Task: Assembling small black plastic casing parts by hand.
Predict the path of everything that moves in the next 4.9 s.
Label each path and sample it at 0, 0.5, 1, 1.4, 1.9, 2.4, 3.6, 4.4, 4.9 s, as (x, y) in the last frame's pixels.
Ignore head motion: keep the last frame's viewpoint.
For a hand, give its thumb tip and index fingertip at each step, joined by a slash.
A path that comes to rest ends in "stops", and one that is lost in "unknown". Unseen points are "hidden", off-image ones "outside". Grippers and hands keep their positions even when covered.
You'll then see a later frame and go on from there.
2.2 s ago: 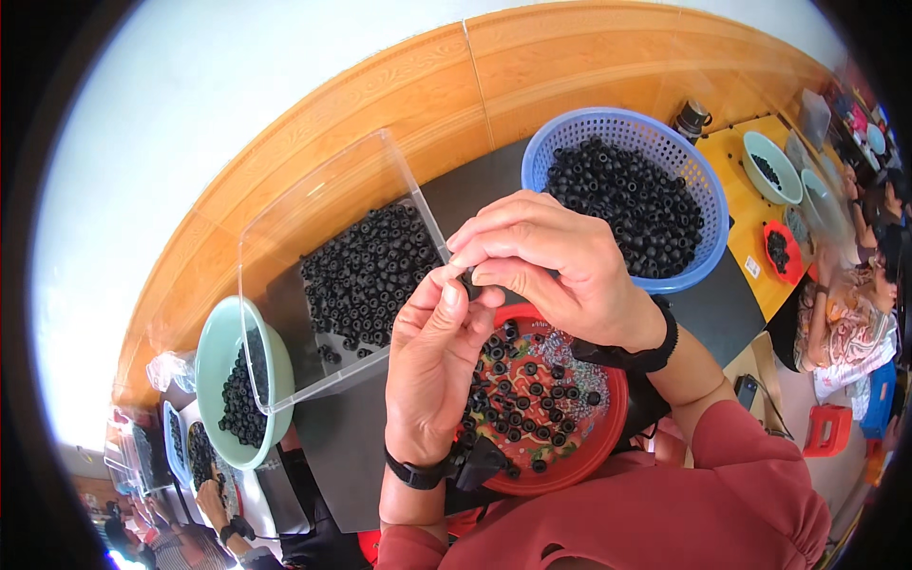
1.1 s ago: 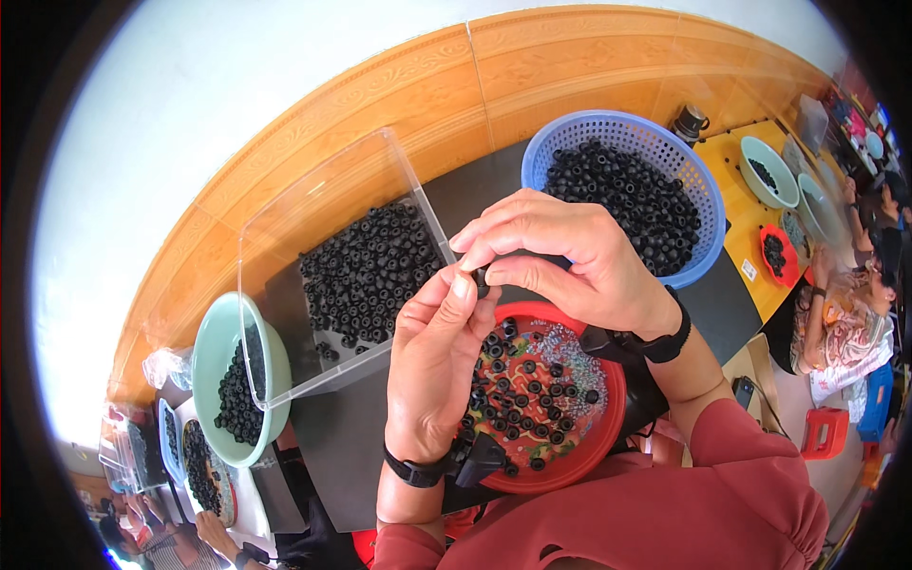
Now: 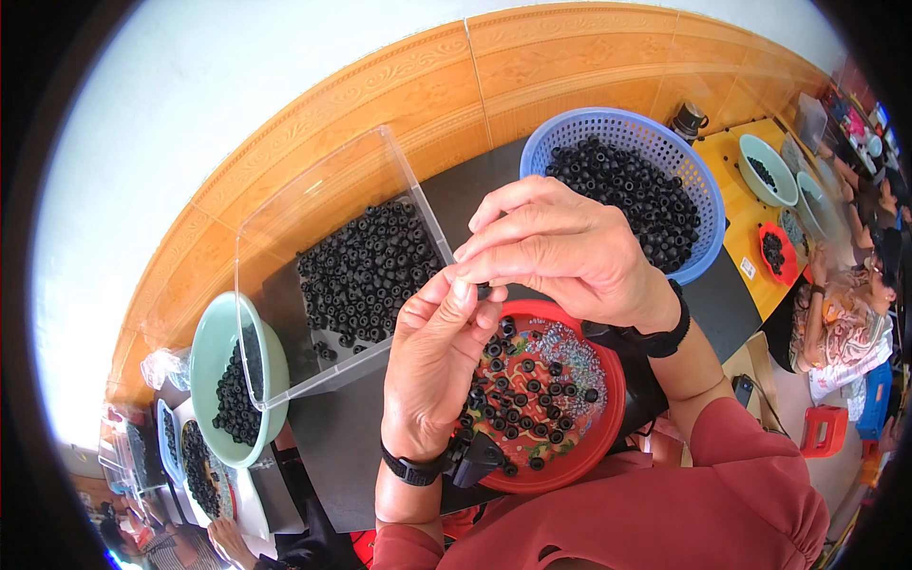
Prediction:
small black plastic casing: (482, 288) (462, 273) (477, 274) (479, 275) (482, 272) (485, 273) (467, 284) (492, 285) (500, 281)
left hand: (454, 283)/(484, 259) (439, 270)/(475, 247) (460, 281)/(492, 259) (456, 281)/(490, 256) (465, 281)/(496, 258) (465, 276)/(503, 267) (479, 288)/(473, 275) (471, 280)/(500, 265) (487, 287)/(503, 262)
right hand: (498, 275)/(478, 266) (464, 295)/(451, 244) (478, 285)/(481, 241) (479, 293)/(491, 248) (485, 282)/(494, 248) (490, 283)/(498, 251) (497, 269)/(506, 261) (495, 308)/(489, 258) (500, 301)/(492, 255)

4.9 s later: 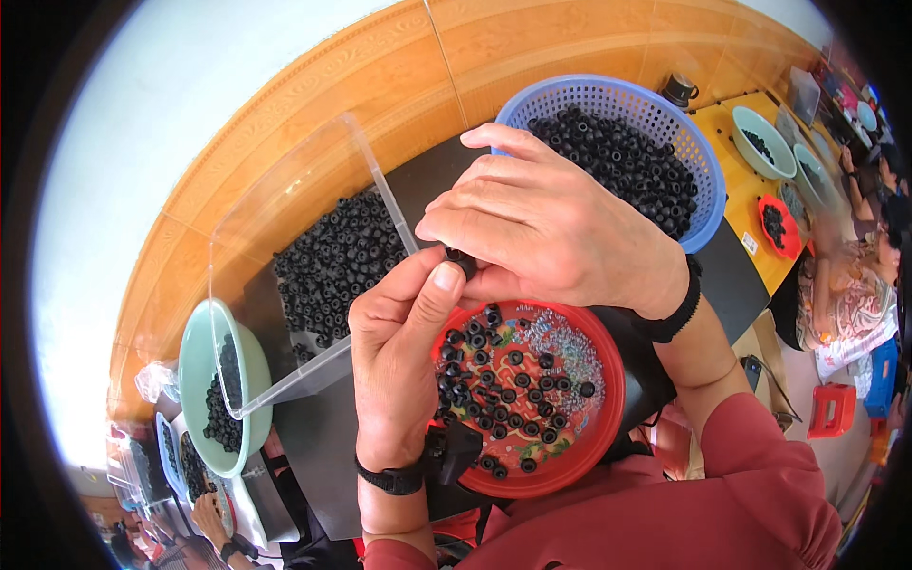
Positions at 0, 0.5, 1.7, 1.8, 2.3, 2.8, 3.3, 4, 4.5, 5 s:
small black plastic casing: (460, 262) (466, 262) (462, 261) (461, 263) (468, 231) hidden hidden hidden hidden hidden
small black plastic casing: hidden hidden hidden hidden hidden hidden hidden hidden (547, 349) (524, 440)
left hand: (443, 270)/(465, 241) (442, 262)/(477, 243) (438, 264)/(470, 240) (439, 264)/(472, 241) (425, 263)/(446, 223) outside unknown
right hand: (463, 286)/(445, 232) (465, 281)/(448, 238) (459, 284)/(439, 227) (458, 286)/(437, 232) (458, 270)/(439, 203) (461, 184)/(429, 135) (515, 218)/(473, 157) (636, 363)/(630, 343) (561, 351)/(550, 342) (537, 444)/(526, 430)

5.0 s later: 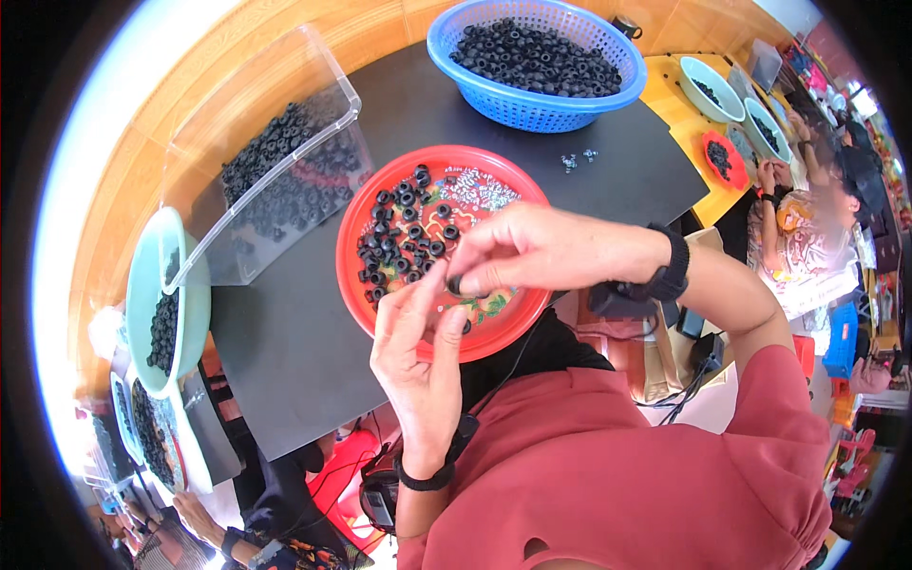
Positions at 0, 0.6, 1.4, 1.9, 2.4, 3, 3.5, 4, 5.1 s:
small black plastic casing: (456, 285) (402, 303) (383, 298) (388, 291) (390, 284) (402, 272) (460, 295) (436, 295) (435, 271)
left hand: (455, 310)/(435, 270) (410, 318)/(397, 277) (363, 302)/(390, 281) (369, 286)/(397, 269) (375, 285)/(388, 273) (400, 278)/(393, 262) (451, 297)/(460, 275) (414, 292)/(430, 276) (415, 272)/(422, 261)
right hand: (469, 283)/(458, 278) (464, 160)/(463, 162) (470, 194)/(469, 192) (464, 214)/(472, 207) (428, 214)/(435, 203) (432, 267)/(442, 248) (477, 286)/(490, 267) (457, 173)/(466, 173) (453, 269)/(434, 248)

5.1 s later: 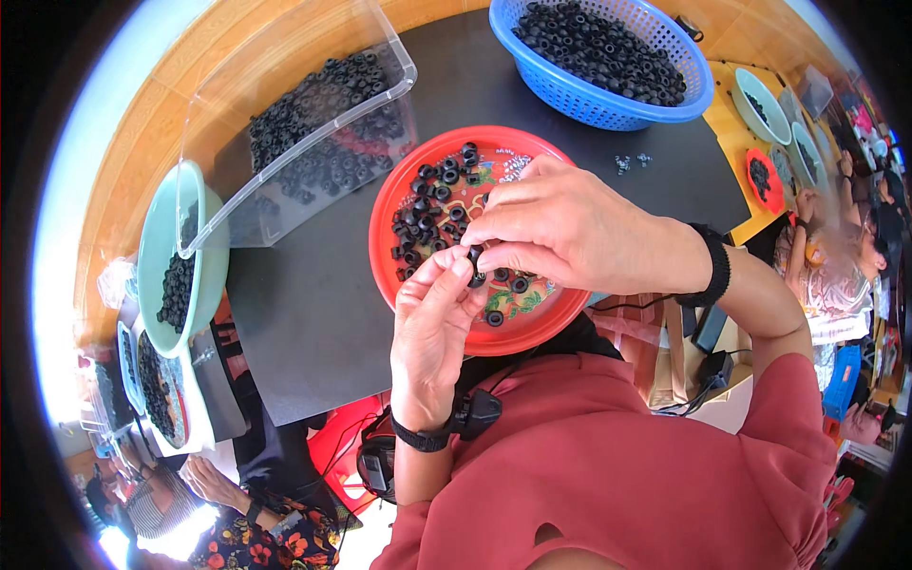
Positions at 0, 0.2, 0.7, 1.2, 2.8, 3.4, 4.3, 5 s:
small black plastic casing: (476, 265) (476, 261) (468, 262) (469, 247) (480, 261) (482, 264) hidden hidden
left hand: (454, 263)/(462, 252) (448, 266)/(457, 251) (451, 269)/(449, 238) (455, 255)/(450, 221) (465, 264)/(477, 240) (462, 267)/(475, 244) (495, 264)/(499, 243) (432, 274)/(422, 246)
right hand: (496, 267)/(479, 243) (497, 263)/(479, 247) (491, 262)/(471, 247) (492, 256)/(473, 225) (485, 271)/(492, 233) (487, 278)/(492, 236) (515, 270)/(520, 243) (481, 174)/(475, 170)

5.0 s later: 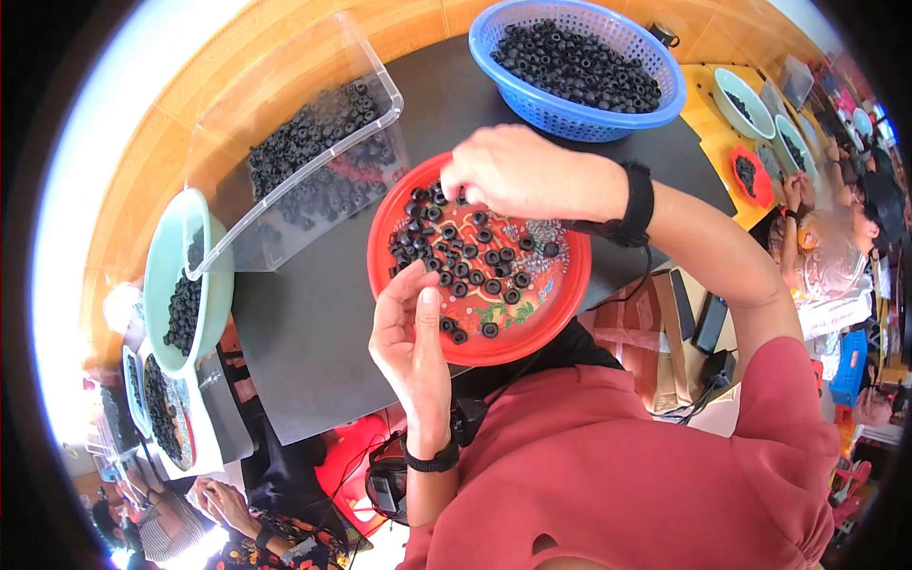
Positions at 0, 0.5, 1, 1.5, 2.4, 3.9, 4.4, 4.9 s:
small black plastic casing: hidden (448, 266) (435, 278) (443, 277) (450, 275) (454, 282) (461, 289) (452, 277)
left hand: (427, 289)/(417, 265) (460, 278)/(439, 245) (433, 278)/(426, 263) (423, 280)/(439, 259) (432, 281)/(434, 258) (431, 275)/(443, 257) (436, 269)/(450, 258) (425, 273)/(444, 256)
right hand: (468, 193)/(463, 190) (468, 261)/(455, 251) (499, 205)/(500, 200) (487, 225)/(488, 219) (472, 266)/(467, 243) (465, 257)/(472, 243) (474, 276)/(469, 264) (481, 272)/(470, 256)

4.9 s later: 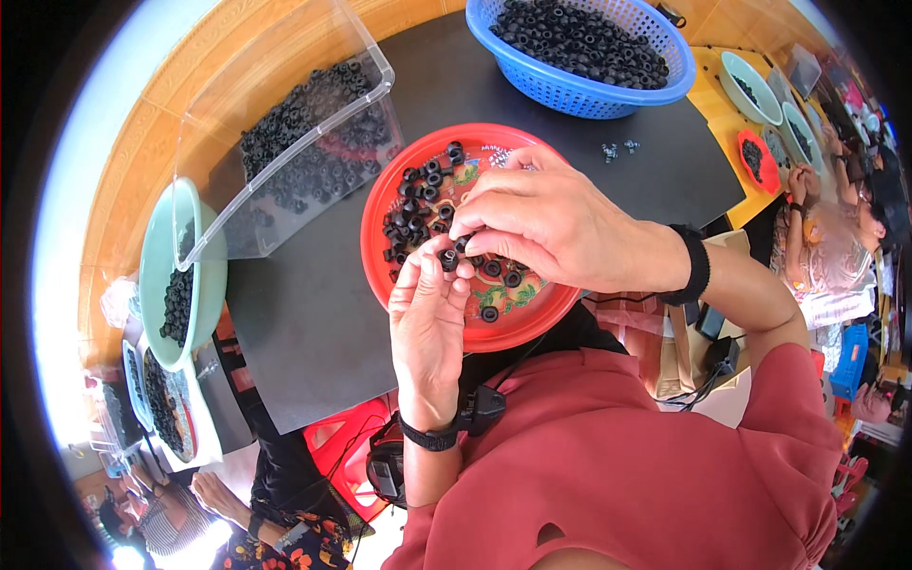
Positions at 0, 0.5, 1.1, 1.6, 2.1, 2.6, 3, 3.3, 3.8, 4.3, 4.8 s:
small black plastic casing: (449, 259) (452, 259) (460, 245) (464, 254) (458, 247) (464, 245) (466, 246) (470, 247) (480, 254) (483, 262) (486, 266)
left hand: (420, 256)/(440, 237) (423, 258)/(436, 247) (434, 241)/(443, 225) (443, 250)/(443, 243) (439, 243)/(439, 240) (441, 243)/(454, 224) (445, 245)/(460, 223) (448, 245)/(466, 225) (459, 249)/(480, 232) (457, 254)/(477, 236) (461, 258)/(483, 247)
right hand: (479, 254)/(467, 237) (475, 264)/(459, 242) (480, 258)/(463, 214) (497, 255)/(469, 241) (475, 262)/(469, 233) (475, 258)/(465, 217) (474, 254)/(468, 215) (476, 263)/(469, 217) (486, 256)/(473, 225) (480, 273)/(483, 246) (481, 279)/(476, 244)

